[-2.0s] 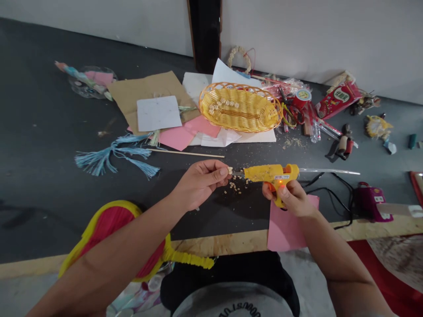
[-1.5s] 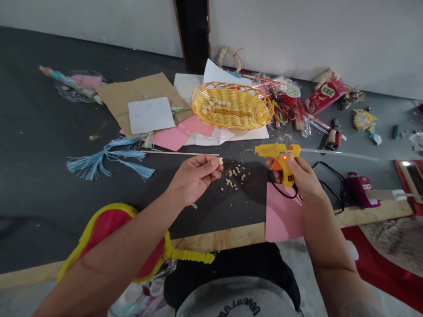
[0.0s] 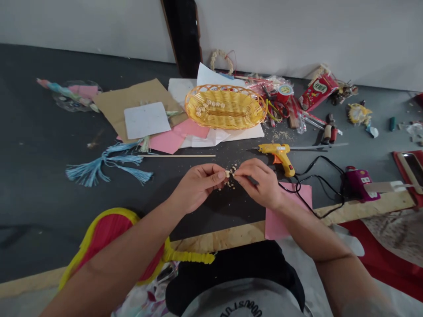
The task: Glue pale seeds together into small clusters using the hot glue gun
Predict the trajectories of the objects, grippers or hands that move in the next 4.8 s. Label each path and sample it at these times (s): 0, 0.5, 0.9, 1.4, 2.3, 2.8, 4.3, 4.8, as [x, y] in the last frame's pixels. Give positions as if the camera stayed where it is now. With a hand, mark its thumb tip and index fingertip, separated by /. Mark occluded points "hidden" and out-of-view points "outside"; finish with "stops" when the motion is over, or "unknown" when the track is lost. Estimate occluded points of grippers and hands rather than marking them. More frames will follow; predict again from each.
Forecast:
small pale seed cluster: [227, 174] [230, 177] [230, 178] [230, 179] [229, 179] [230, 183] stops
left hand: [229, 174]/[226, 178] [231, 177]/[228, 181] [231, 178]/[228, 182] [232, 179]/[228, 182] [230, 179]/[226, 183] [231, 183]/[228, 186] stops
right hand: [238, 175]/[234, 176] [235, 178]/[232, 179] [234, 179]/[233, 181] [236, 180]/[234, 183] [231, 187]/[231, 177] [234, 184]/[231, 181] [233, 188]/[230, 178] [231, 188]/[228, 181]

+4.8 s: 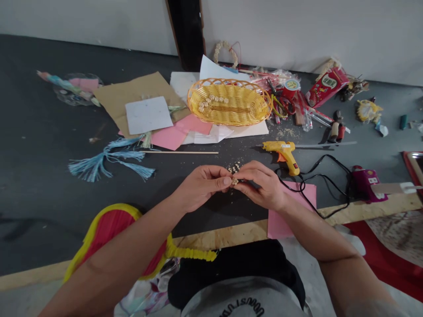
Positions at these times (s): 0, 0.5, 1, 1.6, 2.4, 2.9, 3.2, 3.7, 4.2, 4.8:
right hand: [235, 186]/[232, 179] [235, 187]/[230, 178] [237, 184]/[235, 179] [236, 182]/[233, 177] [236, 182]/[233, 176] [239, 180]/[234, 179] [243, 178]/[242, 177] [236, 182]/[232, 177] [236, 184]/[232, 177] [237, 184]/[234, 183]

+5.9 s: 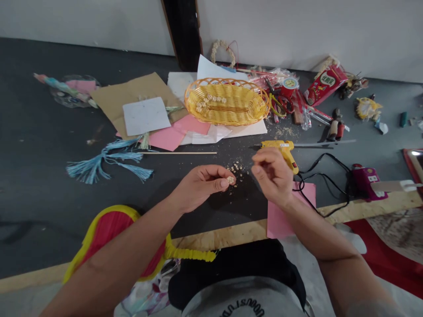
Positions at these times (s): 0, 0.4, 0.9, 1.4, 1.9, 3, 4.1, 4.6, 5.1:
right hand: [255, 167]/[252, 165] [239, 178]/[235, 181] [256, 168]/[256, 181] [236, 182]/[231, 177] [246, 173]/[243, 179] [232, 184]/[231, 179] [232, 187]/[230, 179] [236, 181]/[229, 175] [233, 181]/[229, 176]

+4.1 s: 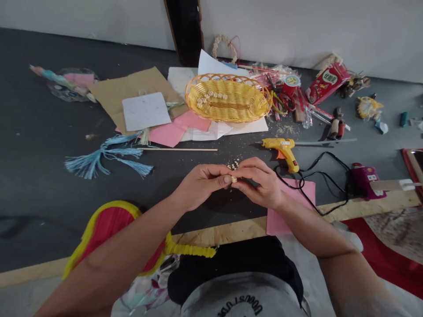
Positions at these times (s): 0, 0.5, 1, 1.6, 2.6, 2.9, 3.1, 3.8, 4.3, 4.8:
small pale seed cluster: [234, 180] [234, 176] [234, 176] [234, 174] [233, 176] [235, 175] [233, 174] [233, 175] [234, 176] [249, 165]
left hand: [235, 178]/[234, 184] [235, 178]/[234, 180] [235, 177]/[233, 180] [234, 177]/[234, 179] [235, 178]/[232, 181] [236, 181]/[237, 177] [235, 179]/[234, 177] [234, 176]/[234, 176] [235, 176]/[231, 181] [235, 181]/[237, 163]
right hand: [233, 183]/[231, 176] [237, 178]/[230, 172] [234, 178]/[230, 173] [234, 177]/[232, 174] [233, 179]/[230, 177] [234, 178]/[236, 176] [233, 181]/[235, 175] [251, 167]/[247, 163] [234, 182]/[231, 173] [249, 168]/[245, 166]

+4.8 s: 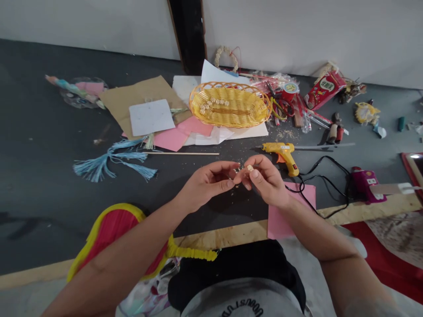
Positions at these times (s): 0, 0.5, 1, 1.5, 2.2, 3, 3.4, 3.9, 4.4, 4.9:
small pale seed cluster: [250, 168] [234, 191] [233, 188] [261, 140] [234, 103] [233, 101] [234, 101] [230, 104] stops
left hand: [236, 184]/[239, 167] [235, 174]/[234, 179] [225, 167]/[219, 176] [209, 156]/[203, 165] [219, 165]/[218, 173] [220, 167]/[219, 174] [220, 167]/[219, 174] [226, 171]/[224, 178] [229, 181]/[234, 184] [231, 183]/[233, 189]
right hand: [251, 171]/[246, 170] [235, 195]/[232, 191] [234, 190]/[229, 189] [258, 145]/[257, 138] [237, 106]/[233, 104] [236, 103]/[231, 103] [237, 104]/[230, 104] [238, 125]/[230, 124] [233, 185]/[232, 184] [232, 186]/[241, 194]

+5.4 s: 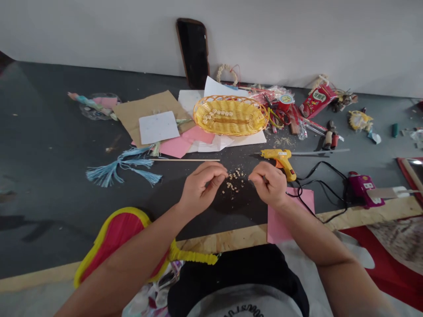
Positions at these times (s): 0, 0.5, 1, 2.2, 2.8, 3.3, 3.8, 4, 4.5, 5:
left hand: [224, 175]/[229, 179] [223, 172]/[226, 177] [233, 187]/[235, 189] [222, 173]/[225, 171] [217, 165]/[219, 165] [207, 159]/[208, 158] [195, 151]/[195, 150] [185, 146]/[184, 144] [170, 140]/[169, 135] [173, 143]/[172, 137]
right hand: [250, 173]/[250, 184] [253, 170]/[250, 178] [232, 188]/[232, 193] [243, 174]/[242, 180] [268, 157]/[264, 170] [232, 202]/[231, 196] [238, 185]/[239, 188] [240, 182]/[241, 188] [186, 207]/[189, 207] [198, 200]/[197, 202]

